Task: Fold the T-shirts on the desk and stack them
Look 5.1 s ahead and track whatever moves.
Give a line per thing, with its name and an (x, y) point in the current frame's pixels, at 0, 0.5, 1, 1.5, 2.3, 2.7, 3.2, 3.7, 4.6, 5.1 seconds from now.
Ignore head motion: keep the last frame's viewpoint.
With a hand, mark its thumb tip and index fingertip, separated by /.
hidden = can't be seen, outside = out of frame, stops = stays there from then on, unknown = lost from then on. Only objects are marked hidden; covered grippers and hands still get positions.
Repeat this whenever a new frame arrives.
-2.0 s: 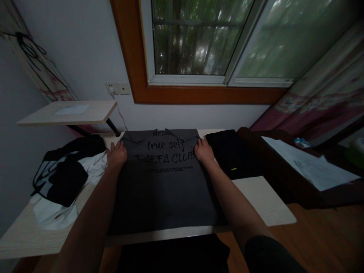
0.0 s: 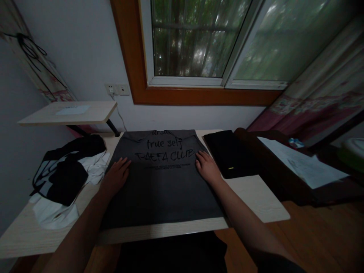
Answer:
left hand: (127, 170)/(131, 162) (127, 170)/(130, 162) (136, 174)/(139, 164) (139, 176)/(143, 166) (131, 170)/(134, 163) (146, 172)/(150, 163) (146, 163)/(147, 155) (136, 161)/(135, 153) (128, 162)/(129, 155) (134, 163)/(137, 158)
right hand: (197, 161)/(196, 154) (198, 161)/(197, 154) (197, 161)/(196, 154) (169, 160)/(167, 152) (156, 200)/(147, 188) (154, 218)/(142, 204) (155, 193)/(148, 181) (187, 154)/(186, 148) (205, 162)/(207, 152) (198, 162)/(195, 151)

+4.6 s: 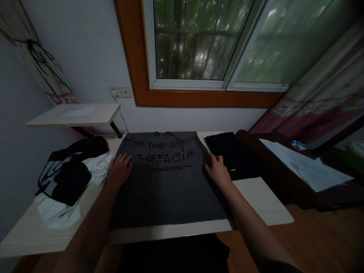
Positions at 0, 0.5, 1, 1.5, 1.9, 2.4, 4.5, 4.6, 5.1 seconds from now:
dark gray printed T-shirt: (165, 178) (160, 178) (150, 179) (149, 178) (148, 178) (148, 178) (144, 176) (140, 177) (138, 178)
left hand: (131, 163)/(131, 156) (136, 164)/(139, 159) (140, 165)/(145, 161) (156, 177)/(153, 176) (154, 177)/(155, 174) (154, 178)/(157, 168) (130, 175)/(129, 171) (115, 176)/(114, 173) (114, 180)/(111, 171)
right hand: (206, 164)/(209, 154) (200, 164)/(197, 153) (179, 166)/(174, 163) (194, 152)/(191, 150) (192, 147)/(192, 142) (189, 155)/(188, 150) unknown

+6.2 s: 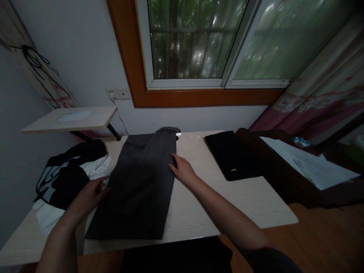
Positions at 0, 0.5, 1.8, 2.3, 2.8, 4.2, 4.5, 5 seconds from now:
dark gray printed T-shirt: (139, 183) (150, 186) (169, 181) (174, 190) (174, 190) (174, 187) stops
left hand: (111, 188)/(109, 179) (121, 196)/(121, 176) (144, 204)/(147, 186) (142, 231)/(152, 205) (151, 165)/(153, 161) (169, 135)/(172, 135) (169, 135)/(172, 134) (157, 126)/(160, 126)
right hand: (170, 165)/(171, 155) (183, 167)/(179, 158) (196, 181)/(192, 164) (210, 197)/(201, 187) (186, 178)/(184, 177) (166, 199)/(158, 196) (168, 203)/(163, 203) (162, 214)/(156, 218)

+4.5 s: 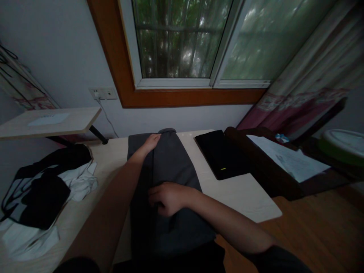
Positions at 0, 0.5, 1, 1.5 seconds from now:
left hand: (160, 136)/(163, 136) (146, 128)/(149, 127) (134, 149)/(134, 143) (137, 155)/(128, 143)
right hand: (159, 209)/(153, 210) (151, 226)/(144, 231) (155, 190)/(148, 189) (177, 166)/(176, 156)

